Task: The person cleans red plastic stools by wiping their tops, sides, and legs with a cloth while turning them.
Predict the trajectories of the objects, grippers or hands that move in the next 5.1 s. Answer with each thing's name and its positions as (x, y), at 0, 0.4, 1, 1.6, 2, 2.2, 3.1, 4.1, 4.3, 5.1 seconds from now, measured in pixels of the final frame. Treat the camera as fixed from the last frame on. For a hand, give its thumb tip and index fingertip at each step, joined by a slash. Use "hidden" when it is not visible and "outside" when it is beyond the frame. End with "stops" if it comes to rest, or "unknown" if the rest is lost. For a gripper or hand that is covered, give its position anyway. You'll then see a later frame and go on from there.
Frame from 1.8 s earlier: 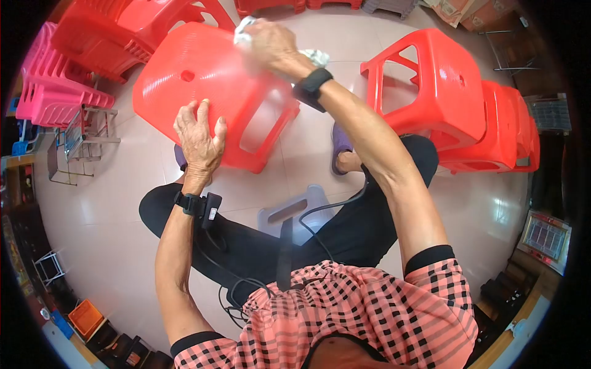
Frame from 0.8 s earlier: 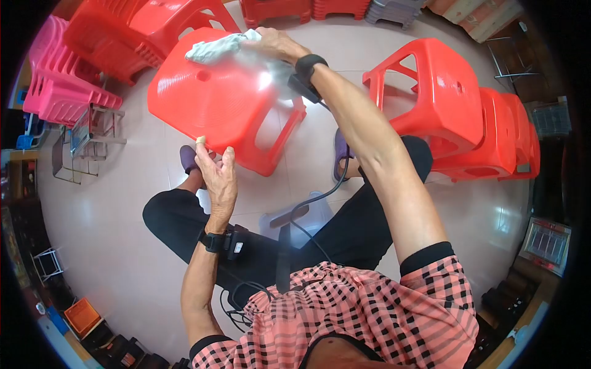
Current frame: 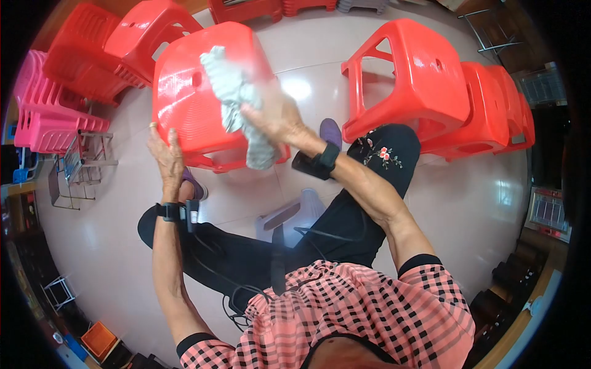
red plastic stool: (208, 97) (197, 92) (200, 97) (205, 103) (209, 98) (211, 97) (200, 105) (194, 99) (194, 86) (222, 116)
pale grey-white cloth: (237, 103) (216, 133) (275, 62) (251, 146) (284, 154) (274, 80) (259, 164) (240, 41) (215, 105) (268, 59)
left hand: (172, 130)/(154, 123) (183, 111)/(172, 95) (194, 113)/(179, 97) (195, 111)/(179, 96) (196, 116)/(180, 97) (198, 116)/(180, 98) (198, 115)/(181, 97) (197, 113)/(181, 98) (196, 117)/(183, 99) (215, 152)/(203, 125)
right hand: (243, 108)/(258, 89) (232, 140)/(231, 127) (278, 66)/(287, 61) (253, 152)/(256, 139) (281, 125)/(284, 121) (278, 81)/(282, 75) (248, 163)/(250, 168) (231, 66)/(232, 53) (202, 138)/(199, 117) (258, 57)/(258, 52)

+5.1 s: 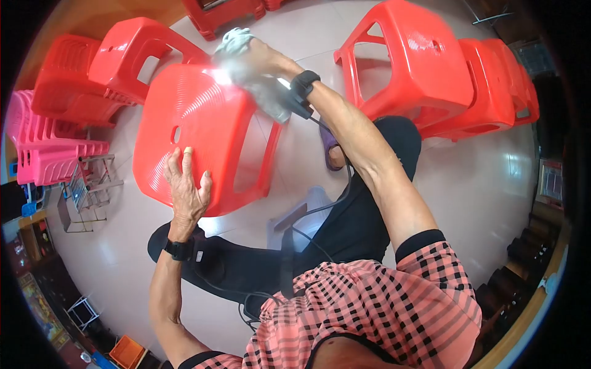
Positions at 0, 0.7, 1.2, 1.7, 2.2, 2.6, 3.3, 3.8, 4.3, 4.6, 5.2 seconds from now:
red plastic stool: (208, 137) (215, 120) (219, 116) (213, 119) (190, 137) (179, 148) (153, 171) (190, 154) (190, 148) (190, 152) (186, 149)
pale grey-white cloth: (248, 66) (284, 102) (301, 99) (287, 102) (264, 87) (188, 58) (140, 146) (151, 112) (161, 189) (170, 200) (188, 201)
left hand: (206, 174)/(189, 149) (211, 175)/(187, 149) (212, 176)/(185, 154) (212, 173)/(186, 149) (208, 174)/(186, 149) (207, 173)/(183, 150) (173, 199)/(148, 180) (183, 134)/(186, 107) (137, 164)/(131, 158) (165, 192)/(154, 192) (215, 200)/(201, 180)
right hand: (236, 65)/(235, 60) (282, 92)/(283, 92) (304, 93)/(305, 95) (275, 96)/(277, 96) (243, 66)/(251, 68) (187, 64)/(196, 57) (164, 185)/(147, 182) (189, 92)/(187, 93) stops

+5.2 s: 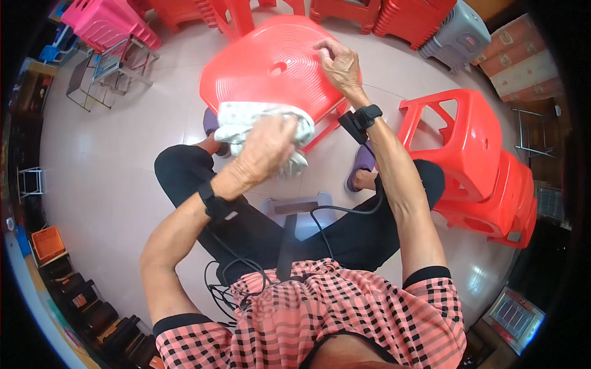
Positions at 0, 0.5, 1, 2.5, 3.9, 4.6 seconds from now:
red plastic stool: (279, 88) (284, 91) (286, 86) (288, 85) (301, 87) (270, 87)
pale grey-white cloth: (261, 129) (243, 112) (278, 107) (249, 63) (281, 165) (328, 59)
left hand: (286, 145)/(292, 119) (215, 84)/(202, 72) (288, 151)/(300, 120) (271, 123)/(261, 86) (271, 118)/(264, 92) (271, 118)/(261, 93)
right hand: (324, 49)/(317, 46) (325, 49)/(319, 48) (325, 49)/(320, 48) (255, 55)/(247, 44) (286, 165)/(296, 151) (327, 80)/(334, 40)

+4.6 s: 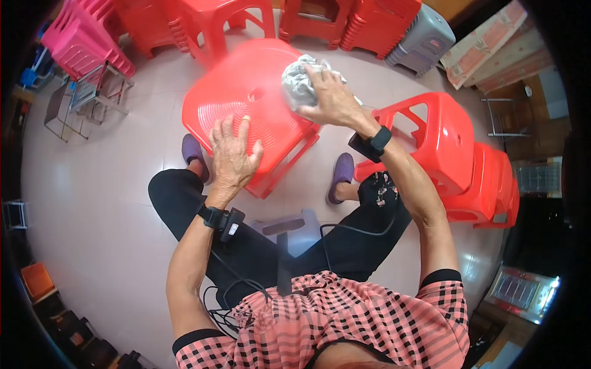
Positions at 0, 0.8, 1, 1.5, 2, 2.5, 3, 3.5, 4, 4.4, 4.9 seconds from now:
red plastic stool: (254, 113) (242, 116) (241, 115) (237, 113) (258, 108) (271, 107) (271, 115) (259, 118) (251, 113) (261, 114) (270, 115)
pale grey-white cloth: (307, 81) (212, 95) (195, 113) (264, 51) (320, 86) (287, 159) (277, 193) (237, 141) (176, 118) (177, 111) (226, 62)
left hand: (257, 143)/(245, 118) (256, 144)/(249, 130) (255, 144)/(248, 132) (251, 141)/(247, 129) (255, 140)/(253, 129) (254, 141)/(253, 131) (262, 157)/(257, 136) (226, 138)/(234, 107) (173, 108)/(174, 107) (183, 115)/(184, 105) (218, 75)/(228, 55)
right hand: (307, 101)/(311, 62) (190, 105)/(180, 93) (183, 138)/(171, 131) (246, 40)/(252, 27) (322, 71)/(332, 58) (293, 162)/(306, 143) (280, 191)/(286, 171) (278, 90)/(281, 77) (279, 91)/(280, 86) (280, 92)/(282, 88) (285, 90)/(285, 87)

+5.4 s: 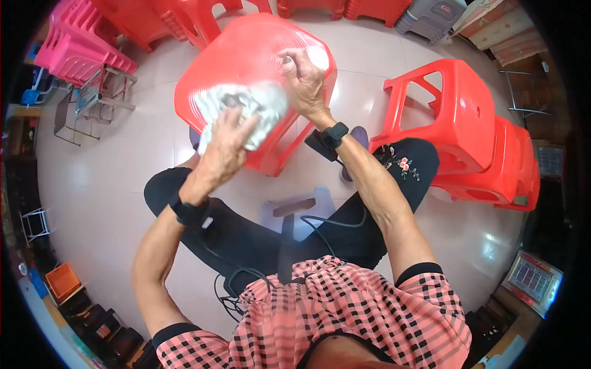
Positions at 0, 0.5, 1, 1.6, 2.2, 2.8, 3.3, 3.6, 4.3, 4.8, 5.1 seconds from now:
red plastic stool: (256, 88) (258, 89) (256, 93) (261, 92) (255, 98) (264, 81) (267, 89) (264, 91) (318, 54) (362, 44) (370, 43)
pale grey-white cloth: (240, 111) (232, 29) (280, 50) (203, 111) (223, 133) (262, 131) (241, 123) (229, 101) (316, 35) (314, 26) (346, 43)
left hand: (231, 139)/(253, 111) (229, 20)/(233, 4) (273, 78)/(289, 54) (183, 109)/(187, 87) (234, 155)/(228, 133) (256, 154)/(251, 124) (207, 164)/(220, 170) (232, 164)/(246, 175) (271, 137)/(279, 131) (279, 129)/(280, 135) (268, 106)/(270, 113)
right hand: (284, 59)/(282, 57) (293, 55)/(291, 52) (322, 48)/(305, 57) (309, 48)/(297, 59) (304, 51)/(298, 56) (270, 109)/(268, 83) (243, 128)/(236, 97) (237, 107)/(244, 77) (321, 46)/(322, 25) (337, 28)/(337, 16) (356, 33)/(355, 29)

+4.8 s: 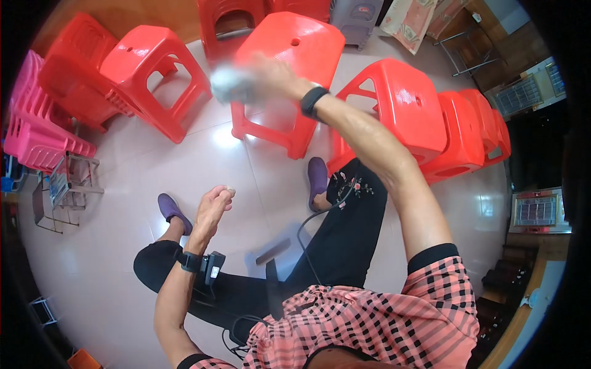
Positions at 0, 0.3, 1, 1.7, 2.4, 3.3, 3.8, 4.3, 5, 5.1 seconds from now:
red plastic stool: (286, 81) (294, 76) (302, 70) stops
pale grey-white cloth: (234, 85) (269, 90) (236, 177) (240, 154) (255, 108) (178, 218) (161, 106) (122, 209) (209, 84) (240, 105)
red plastic stool: (157, 78) (157, 78) (157, 78) (156, 93) (180, 156) (177, 179) (166, 185) (183, 176) (179, 164) (180, 165)
left hand: (230, 191)/(233, 194) (214, 172)/(219, 177) (156, 112)/(151, 102) (162, 116)/(160, 113) (229, 223)/(222, 215) (140, 195)/(125, 194) (140, 197)/(123, 192) (147, 218)/(155, 215) (151, 191)/(160, 187) (150, 191)/(158, 188)
right hand: (255, 80)/(252, 68) (274, 76)/(273, 73) (251, 177)/(245, 164) (253, 157)/(246, 143) (258, 100)/(259, 88) (187, 236)/(164, 222) (159, 117)/(155, 98) (132, 210)/(122, 208) (207, 89)/(210, 79) (228, 101)/(232, 91)

